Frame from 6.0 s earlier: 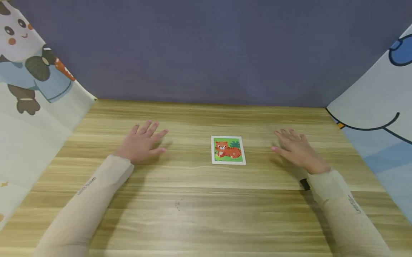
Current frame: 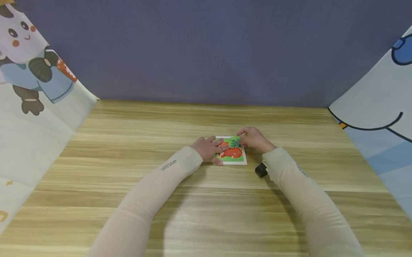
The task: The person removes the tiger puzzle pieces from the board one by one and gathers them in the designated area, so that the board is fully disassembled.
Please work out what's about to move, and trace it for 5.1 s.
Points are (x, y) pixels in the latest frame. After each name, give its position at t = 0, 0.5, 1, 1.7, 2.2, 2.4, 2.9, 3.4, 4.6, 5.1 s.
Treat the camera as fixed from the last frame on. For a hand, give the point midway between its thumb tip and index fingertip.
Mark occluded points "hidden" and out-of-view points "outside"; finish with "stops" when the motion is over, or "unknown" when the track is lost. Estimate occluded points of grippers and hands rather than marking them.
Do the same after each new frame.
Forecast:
green leaf puzzle piece: (236, 141) (238, 139) (242, 138) (253, 134) (261, 133) (263, 135) (263, 138) (266, 140) (266, 142) (265, 144)
right hand: (240, 139) (243, 136) (248, 136) (259, 132) (268, 131) (270, 133) (269, 136) (271, 137) (272, 138) (263, 136)

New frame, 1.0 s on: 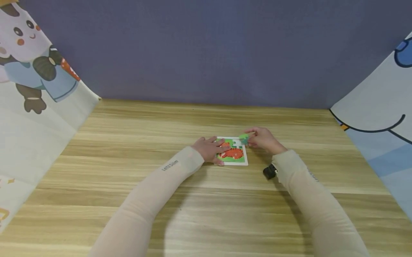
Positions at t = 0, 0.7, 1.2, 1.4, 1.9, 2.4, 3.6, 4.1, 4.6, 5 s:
green leaf puzzle piece: (244, 138) (255, 135) (262, 134) (264, 135) (265, 138) (267, 141) (268, 143) (266, 144) hidden hidden
right hand: (249, 136) (260, 132) (269, 132) (272, 134) (271, 136) (273, 138) (273, 139) (265, 136) (259, 137) (252, 139)

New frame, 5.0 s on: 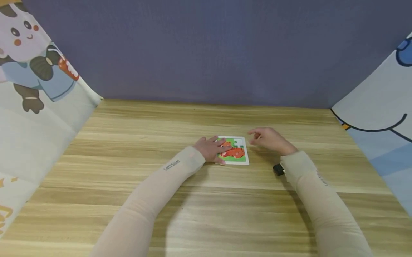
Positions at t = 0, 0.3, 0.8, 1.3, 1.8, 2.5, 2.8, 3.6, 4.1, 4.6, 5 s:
orange tiger-back puzzle piece: (239, 150) (239, 150) (239, 150) (239, 150) (239, 150) (239, 150) (239, 151) (240, 150) (240, 150) (245, 148) (249, 148)
right hand: (252, 138) (248, 141) (245, 147) (244, 150) (244, 150) (246, 150) (245, 149) (245, 147) (245, 147) (250, 144) (253, 144)

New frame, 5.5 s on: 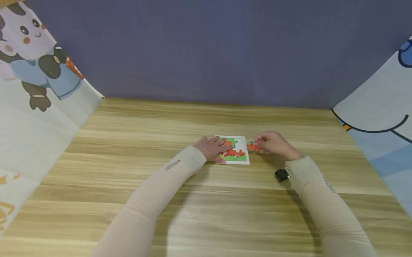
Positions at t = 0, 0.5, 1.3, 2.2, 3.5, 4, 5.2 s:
orange tiger-back puzzle piece: (253, 147) (261, 147) (268, 150) (273, 149) (271, 153) (272, 152) hidden
right hand: (258, 144) (265, 144) (273, 145) (280, 145) (278, 151) (278, 151) (259, 153)

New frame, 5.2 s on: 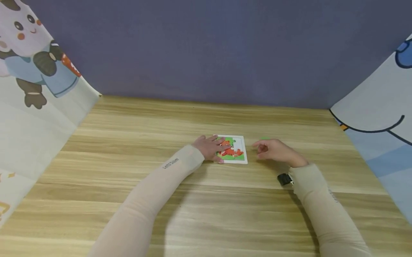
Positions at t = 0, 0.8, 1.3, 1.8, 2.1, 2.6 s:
right hand: (257, 152) (246, 154) (242, 156) (242, 158) (242, 159) (242, 155)

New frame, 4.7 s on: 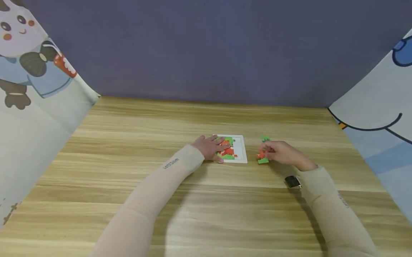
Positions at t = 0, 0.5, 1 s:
orange and green corner puzzle piece: (263, 158) (270, 160) (274, 164)
right hand: (265, 154) (273, 155) (278, 160)

